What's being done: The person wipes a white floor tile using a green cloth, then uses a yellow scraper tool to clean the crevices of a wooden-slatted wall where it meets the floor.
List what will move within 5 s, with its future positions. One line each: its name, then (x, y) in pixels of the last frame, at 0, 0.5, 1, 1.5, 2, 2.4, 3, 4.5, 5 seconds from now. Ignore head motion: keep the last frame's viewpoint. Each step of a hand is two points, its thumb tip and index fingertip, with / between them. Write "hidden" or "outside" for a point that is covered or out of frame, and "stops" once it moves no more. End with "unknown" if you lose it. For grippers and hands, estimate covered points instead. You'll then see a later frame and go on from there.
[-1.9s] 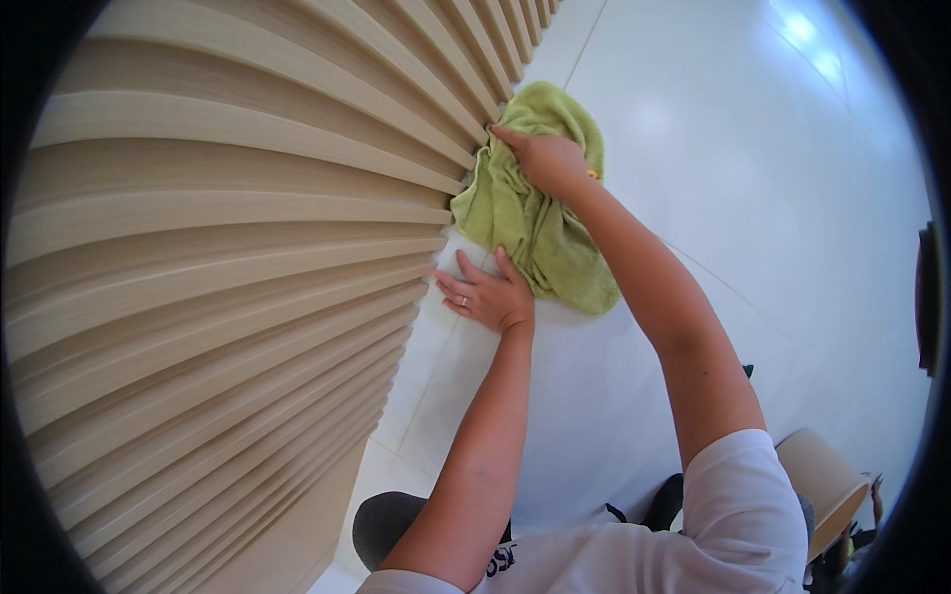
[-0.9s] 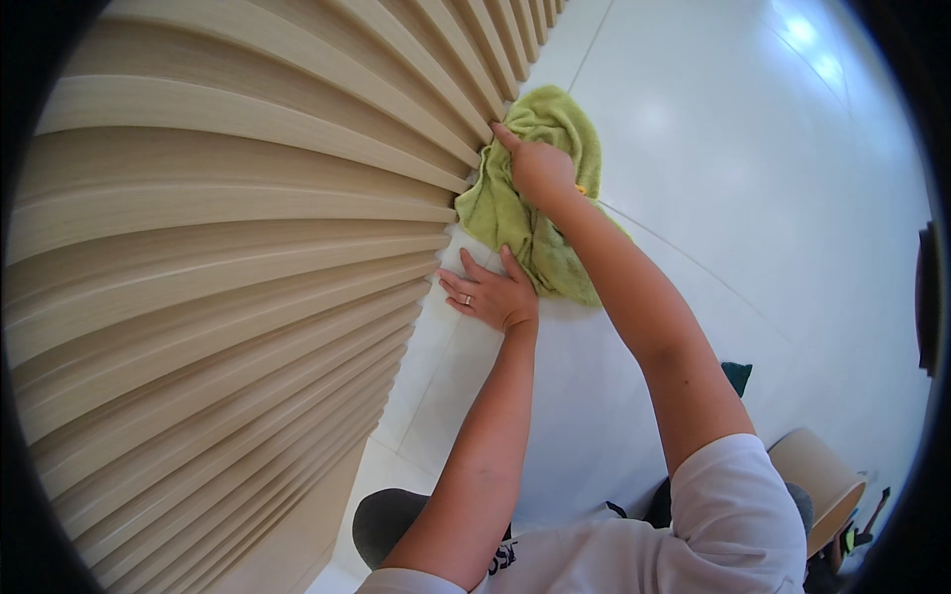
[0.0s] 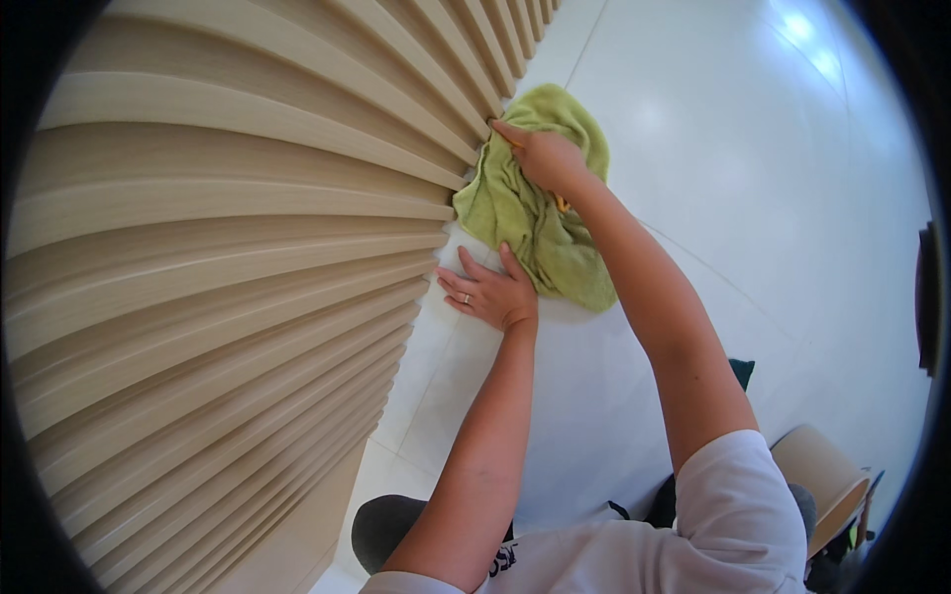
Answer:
yellow scraper: (562, 202) (571, 196) (580, 190) hidden hidden hidden hidden (568, 223) hidden
right hand: (519, 152)/(496, 127) (531, 140)/(511, 111) (537, 133)/(516, 107) (528, 129)/(503, 105) (531, 128)/(503, 102) (541, 143)/(518, 108) (522, 180)/(492, 154) (505, 202)/(475, 170) (498, 225)/(464, 205)

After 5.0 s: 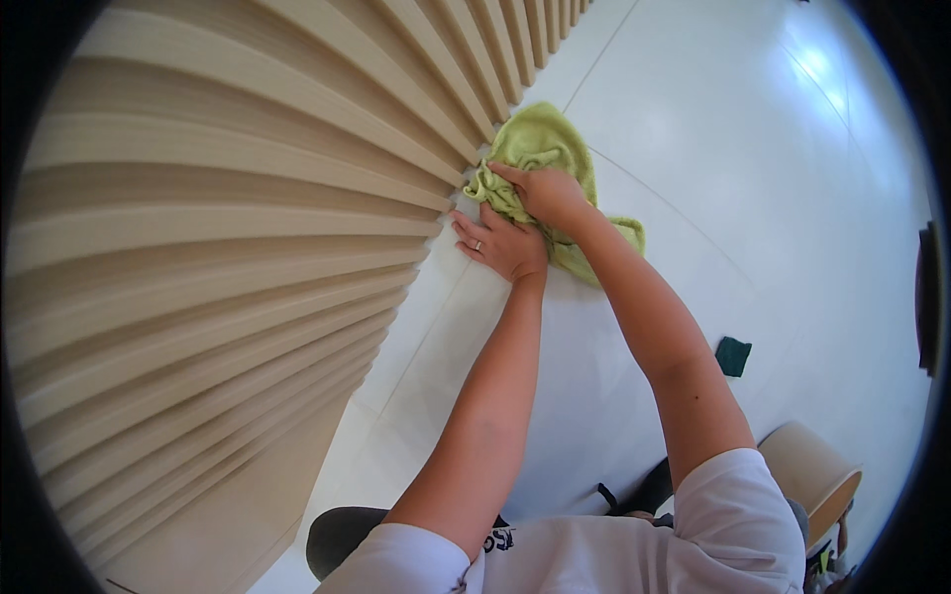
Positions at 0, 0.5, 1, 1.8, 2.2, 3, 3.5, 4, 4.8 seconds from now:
green cloth: (547, 175) (541, 193) (537, 197) (526, 207) (529, 210) (520, 218) (518, 223) (515, 229) (518, 237)
yellow scraper: hidden hidden hidden hidden (569, 237) (546, 241) (548, 246) stops
left hand: (514, 216)/(482, 198) (493, 287)/(468, 271) (497, 287)/(468, 270) stops
right hand: (525, 184)/(495, 160) (530, 194)/(499, 163) (526, 196)/(498, 163) (505, 209)/(476, 183) (504, 217)/(478, 189) (492, 222)/(466, 187) (495, 223)/(465, 190) (486, 238)/(454, 215) (484, 235)/(456, 216)

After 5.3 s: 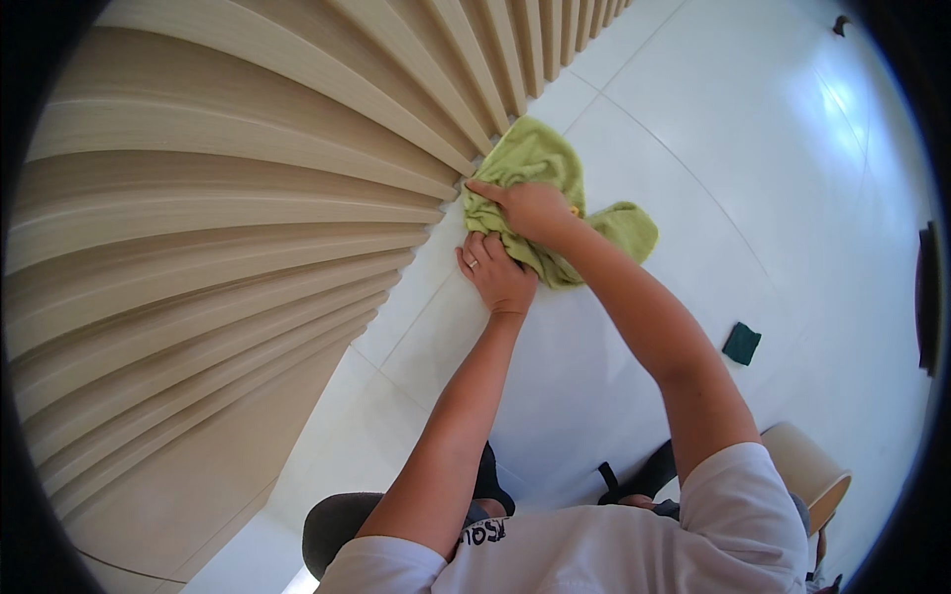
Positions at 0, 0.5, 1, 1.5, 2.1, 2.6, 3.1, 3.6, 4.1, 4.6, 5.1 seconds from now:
green cloth: (541, 196) (537, 200) (519, 245) (507, 266) (505, 381) (516, 420) (613, 231) (608, 182) (475, 327) (446, 345) (451, 330)
yellow scraper: (574, 211) (560, 224) hidden hidden (472, 418) (725, 284) (710, 283) (715, 285) (701, 206) (625, 179) (610, 132)
left hand: (520, 250)/(494, 232) (506, 290)/(487, 256) (429, 396)/(389, 357) (439, 402)/(396, 360) (467, 377)/(460, 345) (468, 449)/(492, 431) (677, 205)/(667, 183) (607, 124)/(576, 89) (434, 319)/(402, 307) (473, 307)/(454, 291) (500, 291)/(476, 273)
right hand: (507, 208)/(473, 189) (500, 210)/(466, 184) (491, 231)/(466, 200) (491, 249)/(460, 214) (497, 421)/(470, 404) (740, 271)/(730, 261) (732, 270)/(716, 256) (733, 269)/(716, 255) (703, 215)/(692, 198) (627, 224)/(618, 171) (624, 163)/(605, 132)

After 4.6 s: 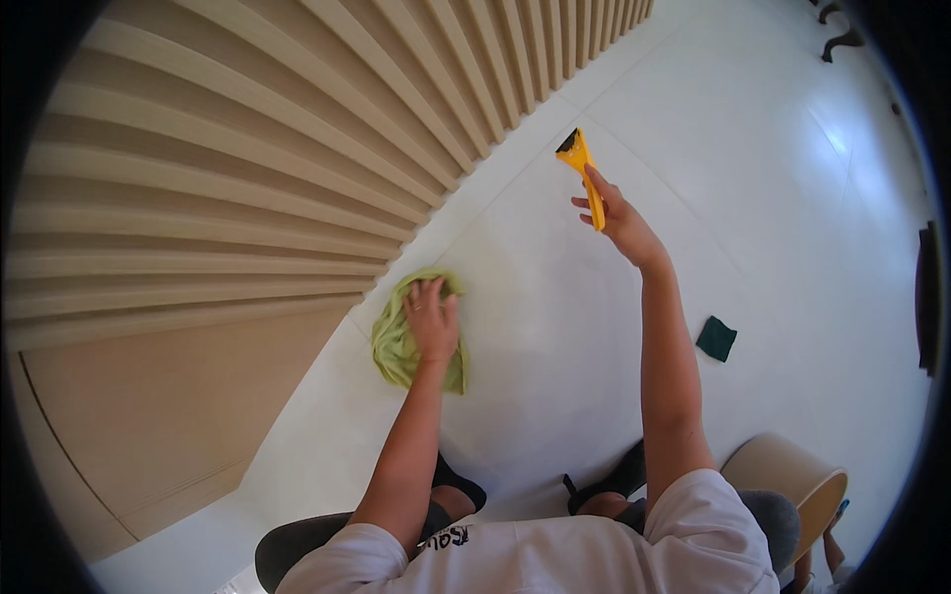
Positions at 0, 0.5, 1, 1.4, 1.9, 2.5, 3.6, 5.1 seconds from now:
green cloth: (416, 334) (422, 320) (422, 318) (432, 309) (529, 201) (410, 354) (461, 281) (448, 328)
yellow scraper: (585, 175) (576, 140) (539, 138) (631, 173) (677, 200) (551, 201) (658, 321) (661, 341)
left hand: (445, 299)/(429, 284) (472, 287)/(452, 269) (471, 287)/(452, 269) (491, 266)/(494, 252) (572, 153)/(546, 124) (401, 321)/(370, 315) (505, 225)/(469, 204) (438, 293)/(399, 276)
right hand: (589, 217)/(580, 169) (588, 166)/(572, 140) (567, 164)/(548, 136) (643, 209)/(642, 176) (669, 228)/(687, 207) (573, 230)/(571, 200) (681, 332)/(663, 306) (686, 349)/(671, 326)

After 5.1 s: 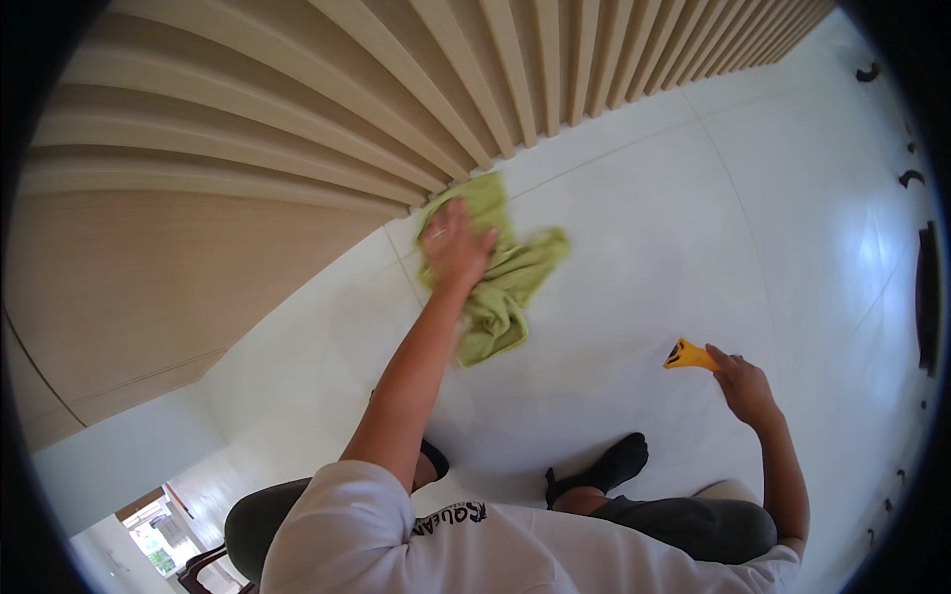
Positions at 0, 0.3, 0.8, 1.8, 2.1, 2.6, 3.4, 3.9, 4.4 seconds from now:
green cloth: (487, 270) (398, 305) (484, 282) (398, 329) (395, 318) (407, 316) (401, 321) stops
yellow scraper: (695, 356) (685, 358) (692, 359) (668, 340) (676, 351) (664, 313) (421, 244) (405, 239) (404, 244)
left hand: (489, 231)/(452, 201) (378, 279)/(364, 264) (506, 225)/(484, 191) (374, 287)/(347, 276) (400, 275)/(394, 261) (405, 272)/(376, 251) (396, 326)/(354, 283) stops
right hand: (716, 374)/(709, 347) (706, 372)/(700, 345) (715, 373)/(708, 347) (702, 351)/(689, 322) (706, 363)/(695, 336) (694, 329)/(681, 298) (434, 274)/(433, 241) (416, 268)/(419, 235) (416, 269)/(418, 237)

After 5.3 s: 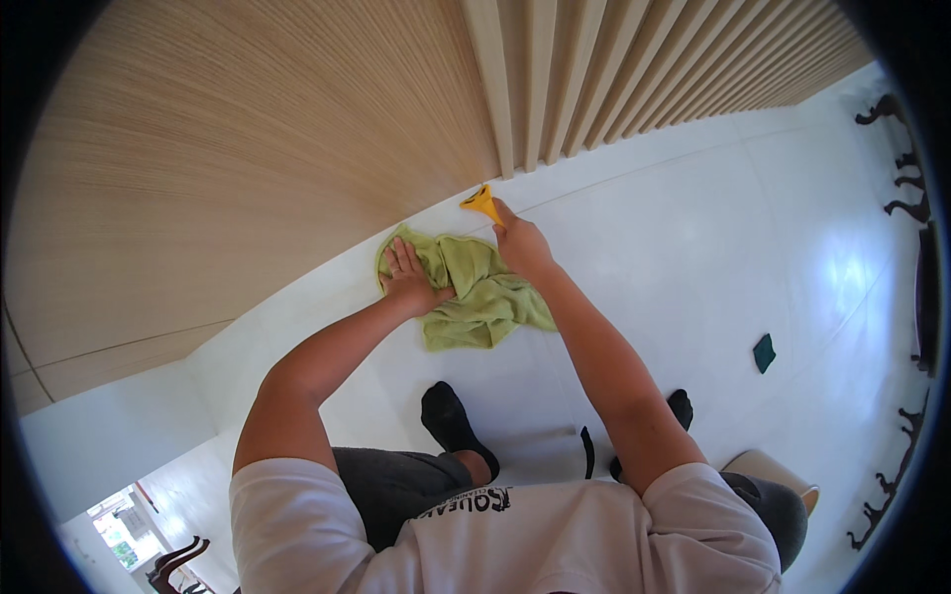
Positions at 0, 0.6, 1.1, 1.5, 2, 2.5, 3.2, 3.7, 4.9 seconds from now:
green cloth: (462, 288) (462, 288) (462, 288) (462, 288) (462, 288) (460, 287) (495, 275) (487, 271) (488, 263)
yellow scraper: (484, 205) (483, 204) (487, 210) (485, 202) (486, 210) (479, 207) (636, 174) (624, 185) (644, 178)
right hand: (497, 229)/(498, 199) (497, 229)/(498, 198) (498, 232)/(500, 201) (496, 229)/(498, 197) (496, 231)/(498, 202) (491, 228)/(490, 199) (647, 196)/(641, 178) (642, 206)/(638, 186) (654, 204)/(653, 183)

